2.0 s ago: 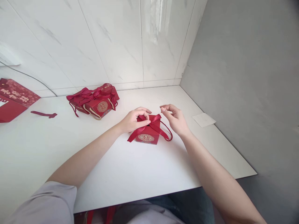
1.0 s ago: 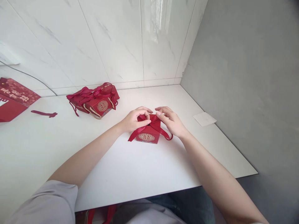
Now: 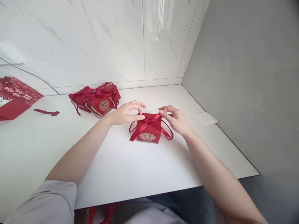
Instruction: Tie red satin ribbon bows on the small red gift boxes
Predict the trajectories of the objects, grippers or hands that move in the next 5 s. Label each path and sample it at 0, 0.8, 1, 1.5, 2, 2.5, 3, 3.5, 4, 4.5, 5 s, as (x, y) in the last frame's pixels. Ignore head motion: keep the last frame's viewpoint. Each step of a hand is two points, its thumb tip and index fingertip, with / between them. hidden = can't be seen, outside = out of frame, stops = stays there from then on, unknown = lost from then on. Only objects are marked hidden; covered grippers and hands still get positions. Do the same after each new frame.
left hand: (145, 117)/(140, 118) (145, 115)/(139, 118) (145, 115)/(142, 119) (144, 118)/(137, 122) (143, 121)/(136, 122) (139, 130)/(139, 124) (142, 121)/(140, 121) (144, 117)/(139, 122) (145, 119)/(138, 123) (144, 119)/(138, 123) (134, 135)/(143, 109)
right hand: (160, 111)/(162, 117) (158, 112)/(160, 117) (163, 109)/(166, 118) (163, 132)/(168, 138) (164, 132)/(171, 137) (165, 133)/(172, 137) (164, 132)/(168, 140) (166, 135)/(170, 139) (164, 131)/(167, 138) (166, 133)/(169, 139) (172, 146)/(174, 141)

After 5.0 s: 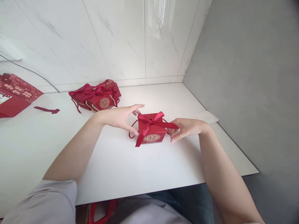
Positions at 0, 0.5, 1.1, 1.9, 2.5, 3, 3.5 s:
small red gift box with red cord handles: (151, 128) (152, 115) (151, 113) (148, 112) (147, 110) (147, 110) (146, 104)
left hand: (135, 132)/(143, 107) (143, 129)/(148, 109) (145, 122)/(143, 102) (147, 122)/(142, 103) unknown
right hand: (173, 144)/(175, 139) (160, 128)/(161, 125) (170, 113)/(166, 117) (165, 115)/(165, 120) (163, 116)/(163, 121) (169, 111)/(170, 116) (160, 114)/(154, 120)

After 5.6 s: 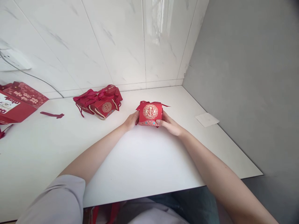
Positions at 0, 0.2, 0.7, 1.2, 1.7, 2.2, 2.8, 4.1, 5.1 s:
small red gift box with red cord handles: (150, 114) (152, 110) (154, 111) (155, 108) (145, 111) (136, 103) (136, 104) (146, 109) (148, 112)
left hand: (139, 110)/(145, 112) (140, 111)/(140, 105) (145, 117)/(144, 105) (145, 120)/(144, 104) (143, 113)/(142, 105) (124, 104)/(142, 105) (126, 103)/(145, 108) (145, 119)/(141, 105) (145, 122)/(140, 109)
right hand: (156, 120)/(155, 108) (158, 115)/(159, 107) (163, 108)/(156, 113) (156, 115)/(166, 103) (154, 121)/(156, 105) (158, 115)/(160, 107) (157, 116)/(159, 109) (156, 117)/(155, 106) (165, 116)/(162, 113)

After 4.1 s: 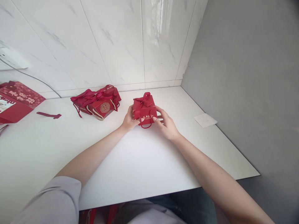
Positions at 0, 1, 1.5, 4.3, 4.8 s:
small red gift box with red cord handles: (144, 110) (146, 112) (142, 147) hidden hidden
small red gift box with gold handles: (103, 107) (103, 107) (103, 107) (103, 109) (126, 113)
left hand: (144, 119)/(139, 105) (144, 123)/(138, 109) (144, 168)/(131, 143) (108, 116)/(86, 106) (127, 124)/(110, 106)
right hand: (154, 118)/(154, 107) (164, 117)/(161, 113) (160, 121)/(158, 118) unknown

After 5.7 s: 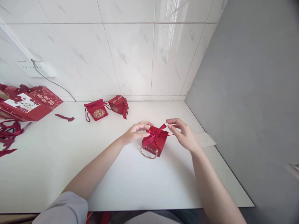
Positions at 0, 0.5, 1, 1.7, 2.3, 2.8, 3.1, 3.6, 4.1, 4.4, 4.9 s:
small red gift box with gold handles: (155, 141) (149, 147) (146, 148) (144, 147) (141, 146) (142, 147) (142, 147) (142, 147) (145, 158) (145, 159) (146, 162)
left hand: (150, 135)/(150, 136) (140, 140)/(139, 144) (136, 141)/(143, 131) (140, 143)/(138, 129) (140, 141)/(136, 136) (137, 141)/(137, 134) (131, 136)/(132, 133) (125, 137)/(122, 142) (137, 146)/(128, 156) (140, 157)/(130, 155) (138, 160)/(125, 159)
right hand: (169, 125)/(166, 124) (159, 137)/(156, 134) (154, 158)/(150, 156) (149, 155)/(140, 150) (150, 173)/(146, 177) (156, 150)/(151, 144) (157, 143)/(155, 139) (154, 147)/(152, 138) (160, 143)/(156, 141) (156, 151)/(156, 156) (155, 154)/(151, 152)

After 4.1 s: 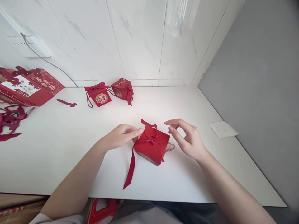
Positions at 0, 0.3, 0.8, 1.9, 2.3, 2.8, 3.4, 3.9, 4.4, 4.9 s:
small red gift box with gold handles: (152, 146) (152, 146) (153, 150) (151, 152) (150, 145) (149, 143) (148, 143) (148, 143) (150, 141) (150, 141)
left hand: (143, 132)/(132, 142) (146, 144)/(134, 142) (144, 147)/(129, 146) (140, 144)/(129, 147) (138, 138)/(127, 142) (139, 133)/(128, 145) (141, 136)/(132, 144) (141, 137)/(130, 143) (141, 135)/(133, 143) (142, 134)/(133, 141)
right hand: (170, 128)/(165, 126) (165, 137)/(165, 144) (164, 141)/(159, 139) (173, 143)/(177, 142) (176, 139)/(179, 140) (174, 130)/(174, 146) (173, 131)/(177, 135) (180, 133)/(181, 141) (167, 130)/(167, 136) (167, 127)/(169, 144)

